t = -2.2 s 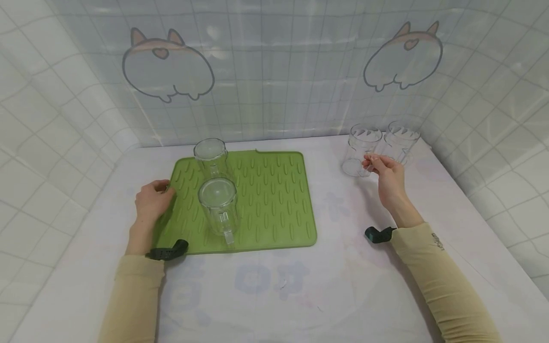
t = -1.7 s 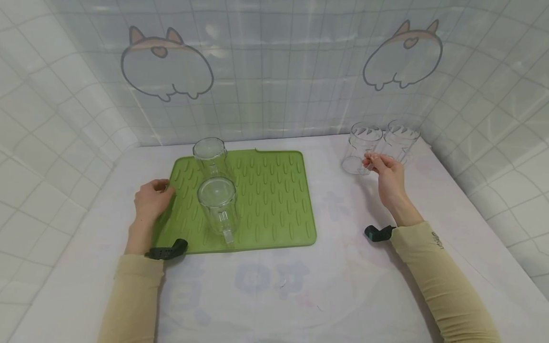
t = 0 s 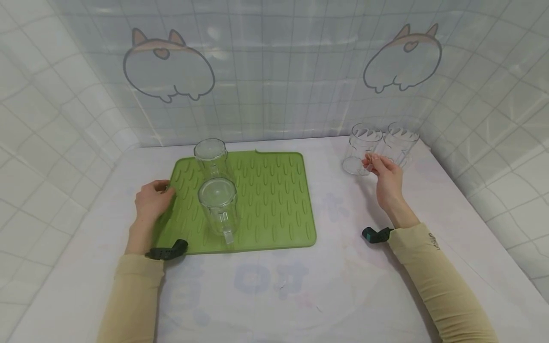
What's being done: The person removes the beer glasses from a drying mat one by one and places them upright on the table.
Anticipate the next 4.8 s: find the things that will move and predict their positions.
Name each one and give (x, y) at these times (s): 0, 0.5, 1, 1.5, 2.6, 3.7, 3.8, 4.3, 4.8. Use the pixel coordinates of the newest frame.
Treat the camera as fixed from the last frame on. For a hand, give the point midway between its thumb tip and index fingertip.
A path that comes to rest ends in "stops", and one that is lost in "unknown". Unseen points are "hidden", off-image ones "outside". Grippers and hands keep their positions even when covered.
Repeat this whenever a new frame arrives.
right hand: (364, 154) (368, 153) (372, 152) (377, 150) (351, 154) (321, 167) (319, 169) (303, 178) (286, 188)

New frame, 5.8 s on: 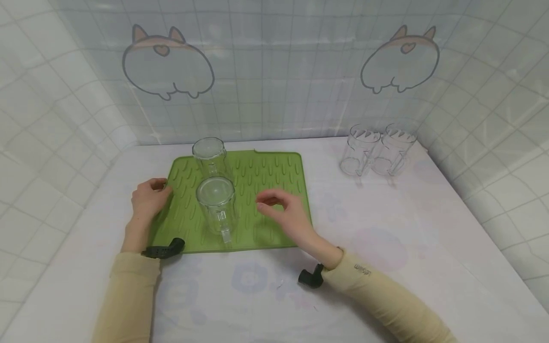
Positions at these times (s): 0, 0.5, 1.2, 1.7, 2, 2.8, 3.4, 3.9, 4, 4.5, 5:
clear glass beer mug: (218, 206) (218, 206) (218, 206) (218, 206) (219, 206) (219, 206) (219, 208) (218, 209) (218, 209) (222, 208) (230, 206)
right hand: (249, 203) (236, 211) (221, 219) (213, 223) (212, 224) (211, 227) (211, 229) (212, 230) (212, 231) (216, 229) (224, 228)

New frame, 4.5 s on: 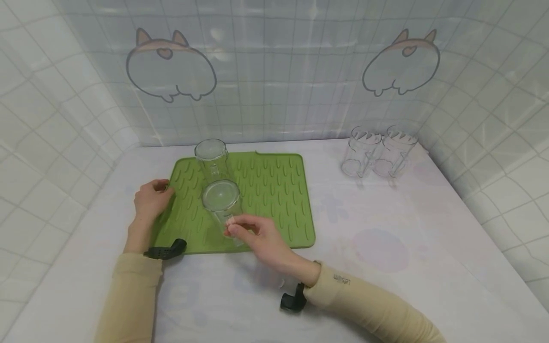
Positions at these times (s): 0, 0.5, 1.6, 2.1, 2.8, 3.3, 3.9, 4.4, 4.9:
clear glass beer mug: (224, 209) (232, 206) (261, 198) (274, 192) (290, 189) (292, 189) (296, 184) stops
left hand: (158, 186) (159, 185) (158, 185) (158, 185) (159, 185) (159, 185) (158, 183) (163, 174) (168, 163)
right hand: (218, 230) (226, 228) (253, 219) (266, 214) (281, 210) (283, 209) (288, 207) stops

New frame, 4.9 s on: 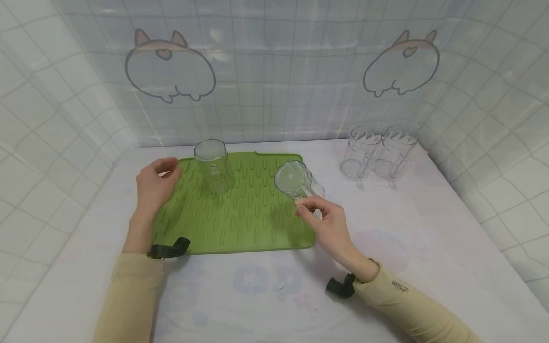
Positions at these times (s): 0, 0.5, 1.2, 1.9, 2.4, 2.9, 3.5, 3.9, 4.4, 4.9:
clear glass beer mug: (299, 184) (299, 184) (300, 185) (292, 190) (291, 191) (290, 193) (288, 191) (285, 188) (282, 183) (278, 179)
left hand: (167, 164) (191, 157) (248, 179) (269, 190) (271, 192) (270, 193) (268, 191) (263, 187) (259, 184) (253, 179)
right hand: (289, 209) (289, 208) (288, 212) (282, 221) (279, 224) (276, 225) (274, 224) (277, 220) (284, 212) (297, 199)

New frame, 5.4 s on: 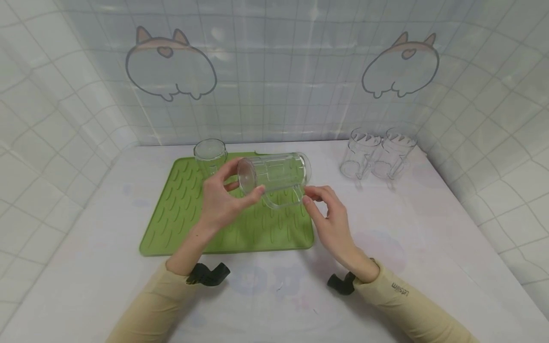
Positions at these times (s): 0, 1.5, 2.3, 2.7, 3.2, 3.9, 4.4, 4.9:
clear glass beer mug: (274, 173) (282, 169) (282, 175) (282, 179) (282, 183) (281, 186) (280, 187) (283, 184)
left hand: (247, 175) (256, 184) (260, 192) (261, 198) (263, 203) (264, 208) (265, 200) (242, 179)
right hand: (296, 195) (303, 190) (300, 192) (298, 193) (293, 200) (288, 208) stops

